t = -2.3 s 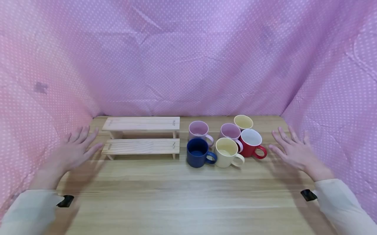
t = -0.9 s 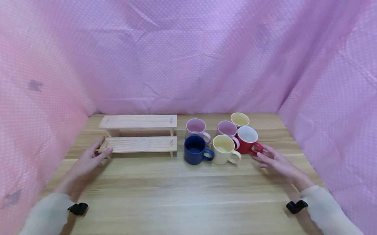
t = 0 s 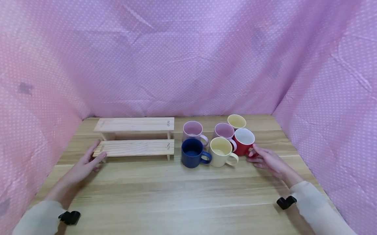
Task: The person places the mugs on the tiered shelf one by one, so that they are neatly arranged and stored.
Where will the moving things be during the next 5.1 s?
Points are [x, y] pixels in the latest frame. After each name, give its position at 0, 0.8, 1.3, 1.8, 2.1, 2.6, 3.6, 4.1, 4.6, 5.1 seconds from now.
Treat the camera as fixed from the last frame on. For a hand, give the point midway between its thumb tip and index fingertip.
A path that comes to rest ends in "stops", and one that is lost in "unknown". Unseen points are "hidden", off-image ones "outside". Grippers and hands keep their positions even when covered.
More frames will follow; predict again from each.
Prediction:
red mug with white interior: [243, 142] [244, 143] [247, 140] [247, 128] [232, 124] [194, 129] [124, 114] [109, 113] stops
right hand: [253, 152] [253, 153] [259, 151] [266, 143] [251, 140] [209, 142] [131, 122] [113, 120] [110, 120] [108, 121]

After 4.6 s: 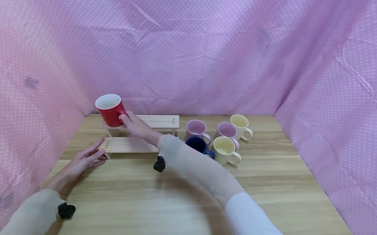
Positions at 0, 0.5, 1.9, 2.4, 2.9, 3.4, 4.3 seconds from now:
right hand: [115, 117] [113, 118] [140, 111] [191, 116] [235, 141] [241, 156] [232, 158]

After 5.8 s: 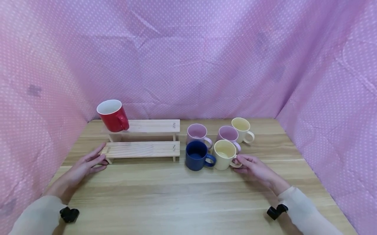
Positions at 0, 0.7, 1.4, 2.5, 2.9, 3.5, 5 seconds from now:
pale yellow mug: [224, 155] [227, 147] [219, 135] [162, 116] [151, 115] [141, 114] [141, 115]
right hand: [235, 163] [240, 154] [236, 142] [172, 121] [158, 119] [148, 117] [158, 121]

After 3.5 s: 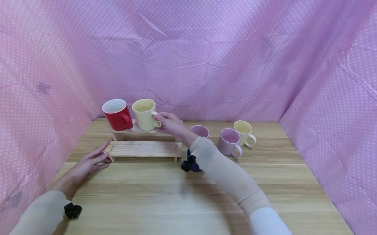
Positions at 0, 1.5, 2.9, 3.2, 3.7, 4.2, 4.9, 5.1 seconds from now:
right hand: [152, 117] [161, 121] [213, 157] [213, 162] [209, 157] [208, 160] [207, 162] [206, 162]

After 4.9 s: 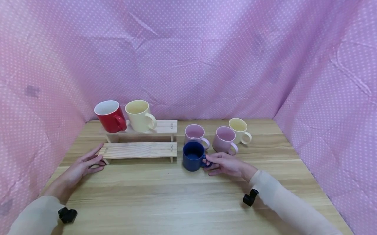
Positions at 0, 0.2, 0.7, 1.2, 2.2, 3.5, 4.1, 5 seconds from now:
dark blue mug: [193, 156] [192, 156] [191, 158] [188, 143] [174, 112] [164, 116] stops
right hand: [203, 161] [203, 161] [203, 161] [206, 147] [184, 114] [176, 118] [176, 117] [217, 127]

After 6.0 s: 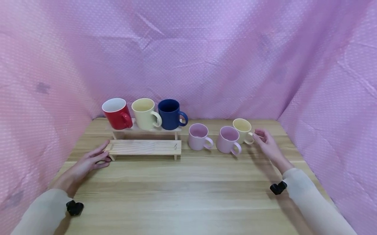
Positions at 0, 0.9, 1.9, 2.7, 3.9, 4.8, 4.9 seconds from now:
pale yellow mug: [242, 131] [242, 130] [241, 129] [241, 129] [242, 131] [251, 124] [252, 122]
right hand: [255, 132] [249, 137] [249, 138] [248, 136] [249, 137] [262, 131] [263, 130]

